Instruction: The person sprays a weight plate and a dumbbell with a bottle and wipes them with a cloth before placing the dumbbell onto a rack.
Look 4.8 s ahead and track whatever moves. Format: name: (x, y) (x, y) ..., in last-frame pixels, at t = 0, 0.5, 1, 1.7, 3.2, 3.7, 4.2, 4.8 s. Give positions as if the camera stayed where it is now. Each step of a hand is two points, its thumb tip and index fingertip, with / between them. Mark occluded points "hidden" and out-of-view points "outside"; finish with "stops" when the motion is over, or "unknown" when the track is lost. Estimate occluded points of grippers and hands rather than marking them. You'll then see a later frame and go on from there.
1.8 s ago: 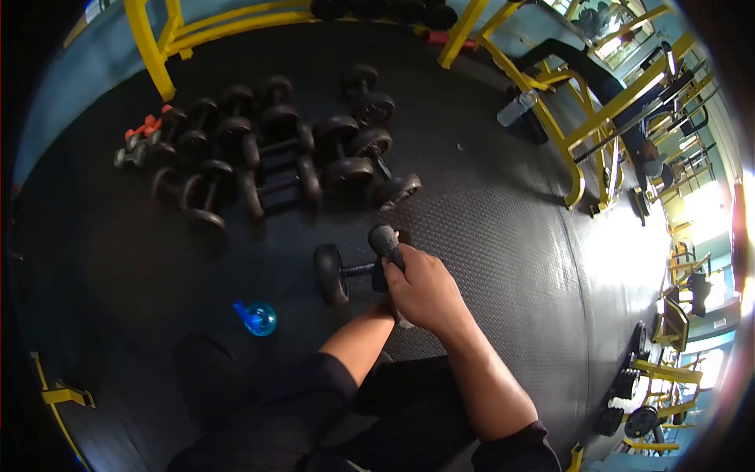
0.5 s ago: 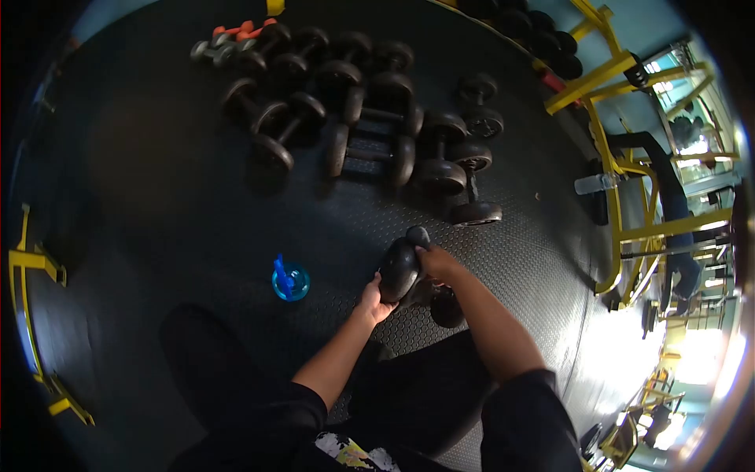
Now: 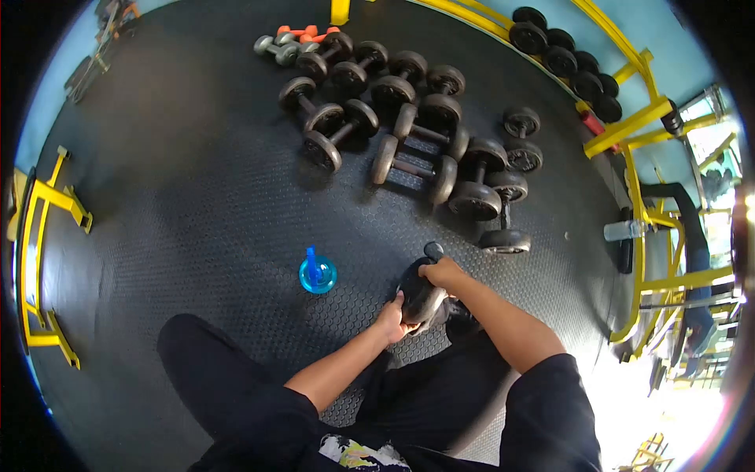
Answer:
black dumbbell: (434, 302) (413, 286) (449, 319) (449, 310) stops
gray and blue cloth: (433, 254) (457, 264) (531, 295) (513, 354) (551, 346) (548, 357) (492, 333) (477, 308)
blue spray bottle: (316, 274) (316, 274) (316, 274) (316, 274) (371, 360) (352, 260) stops
left hand: (400, 292)/(413, 297) (393, 271)/(375, 257) (444, 324)/(424, 292) (444, 349)/(451, 335) (399, 354)/(405, 343) (362, 265)/(358, 232) (380, 289)/(385, 243) (424, 301)/(426, 281)
right hand: (418, 274)/(435, 274) (439, 264)/(449, 261) (540, 302)/(540, 305) (535, 354)/(528, 353) (587, 346)/(581, 347) (578, 365)/(580, 368) (472, 361)/(496, 334) (435, 325)/(460, 286)

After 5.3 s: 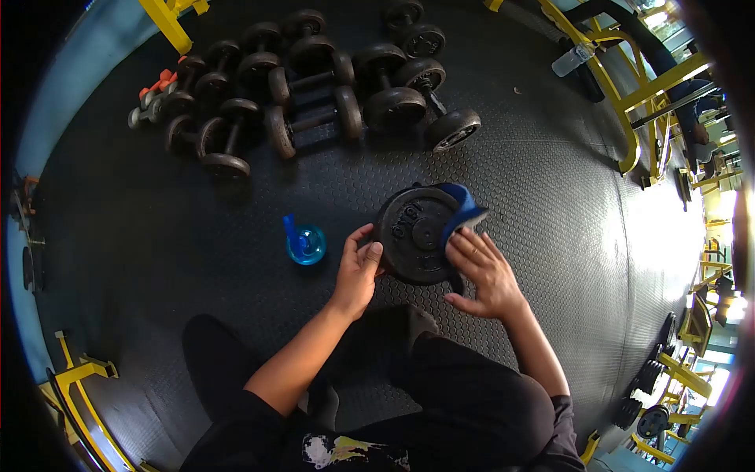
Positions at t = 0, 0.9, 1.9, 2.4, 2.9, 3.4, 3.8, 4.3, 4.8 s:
black dumbbell: (419, 236) (416, 235) (422, 237) (421, 250) (412, 249) (424, 229) (427, 225) (399, 194) (399, 216)
gray and blue cloth: (462, 215) (410, 218) (445, 218) (415, 227) (433, 221) (466, 254) (453, 256) (445, 244) (471, 234)
left hand: (375, 243)/(370, 226) (375, 255)/(385, 242) (358, 265)/(344, 238) (330, 266)/(303, 243) (376, 275)/(347, 240) (431, 283)/(465, 255) (420, 277)/(462, 240) (383, 183)/(391, 136) (370, 214)/(353, 185)
right hand: (446, 297)/(450, 243) (405, 303)/(381, 276) (427, 174)/(429, 194) (374, 274)/(371, 253) (449, 274)/(446, 244) (463, 260)/(452, 260) (471, 266)/(460, 266) (417, 238)/(411, 238) (427, 235)/(457, 234)

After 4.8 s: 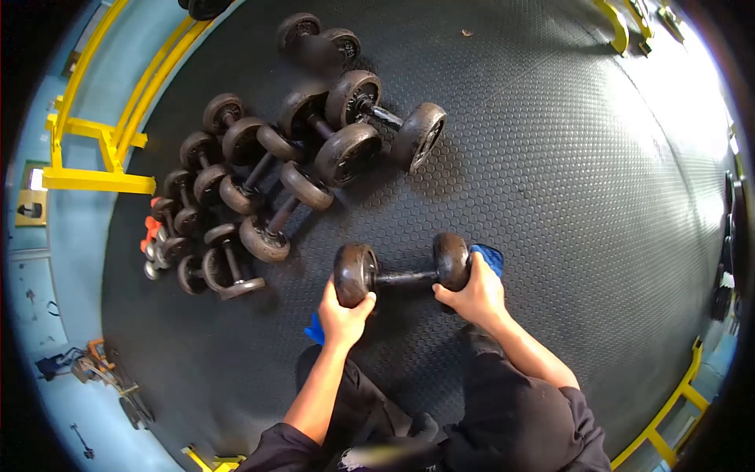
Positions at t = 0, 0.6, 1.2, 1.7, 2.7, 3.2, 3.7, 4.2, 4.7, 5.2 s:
black dumbbell: (403, 277) (434, 283) (428, 287) (424, 291) (432, 285) (429, 285) (431, 288) (431, 271) stops
gray and blue cloth: (486, 261) (567, 327) (399, 264) (390, 255) (474, 332) (477, 275) (445, 249) (475, 242) (468, 332) (410, 267)
left hand: (373, 293)/(345, 270) (363, 284)/(362, 264) (331, 310)/(373, 276) (325, 318)/(356, 275) (371, 274)/(363, 260) (371, 274)/(363, 260) (373, 285)/(363, 268) (369, 257)/(364, 250) (365, 257)/(364, 249) (363, 265)/(362, 257)
right hand: (438, 288)/(472, 264) (585, 331)/(576, 306) (364, 299)/(355, 286) (363, 279)/(363, 255) (487, 347)/(484, 332) (480, 325)/(468, 295) (453, 237)/(455, 242) (481, 294)/(493, 248) (474, 339)/(468, 342) (369, 280)/(394, 260)

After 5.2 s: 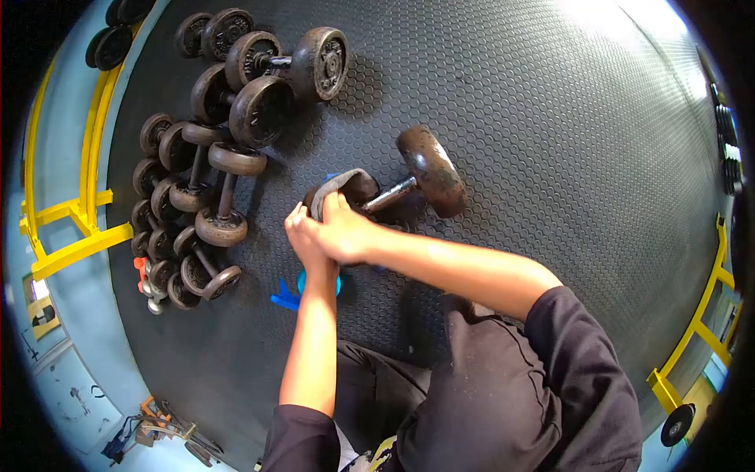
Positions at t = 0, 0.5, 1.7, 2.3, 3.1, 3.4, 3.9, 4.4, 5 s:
black dumbbell: (388, 196) (387, 194) (372, 200) (358, 210) (370, 199) stops
gray and blue cloth: (344, 191) (336, 180) (424, 221) (406, 162) (448, 156) (449, 160) (366, 186) (428, 158) (434, 162)
left hand: (306, 211)/(307, 204) (300, 205)/(306, 201) (298, 200)/(299, 194) (299, 209)/(297, 202) (299, 197)/(300, 193) stops
right hand: (296, 218)/(330, 192) (301, 195)/(325, 171) (429, 229)/(411, 199) (431, 217)/(412, 178) (444, 234)/(436, 209) (436, 223)/(434, 209) (327, 181)/(342, 186) (363, 208)/(364, 201) (377, 211)/(370, 196)

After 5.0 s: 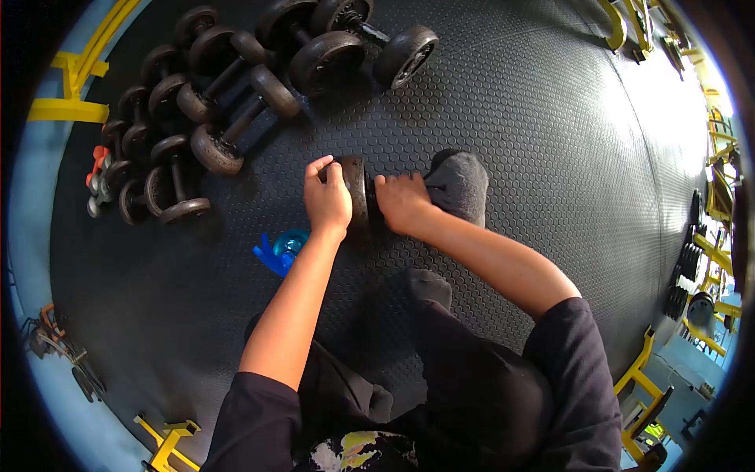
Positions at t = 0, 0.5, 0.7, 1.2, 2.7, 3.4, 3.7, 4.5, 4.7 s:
black dumbbell: (401, 196) (401, 194) (401, 196) (395, 185) (460, 91) hidden hidden hidden hidden
gray and blue cloth: (453, 189) (405, 266) (394, 274) (362, 266) stops
left hand: (335, 163)/(329, 157) (332, 159)/(328, 159) (333, 160)/(328, 158) (334, 394)/(322, 361) (190, 265)/(209, 232) unknown
right hand: (394, 208)/(392, 192) (370, 304)/(357, 290) (333, 307)/(321, 296) (417, 336)/(414, 304) (443, 121)/(455, 111) unknown

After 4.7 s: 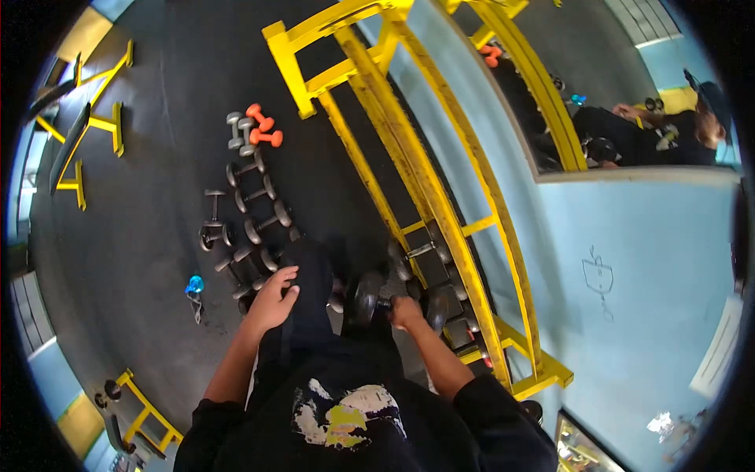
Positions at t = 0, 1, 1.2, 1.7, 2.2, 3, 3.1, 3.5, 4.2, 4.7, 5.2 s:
black dumbbell: (399, 306) (400, 211) (404, 213) (401, 214) stops
left hand: (296, 290)/(294, 269) (327, 225)/(326, 217) (335, 233)/(334, 225) (341, 236)/(341, 229) (327, 237)/(328, 230) (302, 324)/(300, 322) (286, 346)/(284, 347) (285, 416)/(294, 419) (257, 454)/(260, 452) (191, 429)/(193, 426) (150, 386)/(152, 384)
right hand: (389, 316)/(395, 308) (398, 215)/(398, 212) (403, 218)/(403, 214) (402, 218)/(401, 217) (390, 222)/(392, 210) (419, 308)/(419, 298) (421, 315)/(421, 305) (391, 315)/(391, 307) (271, 398)/(271, 390) (255, 378)/(261, 374) (208, 376)/(213, 371)

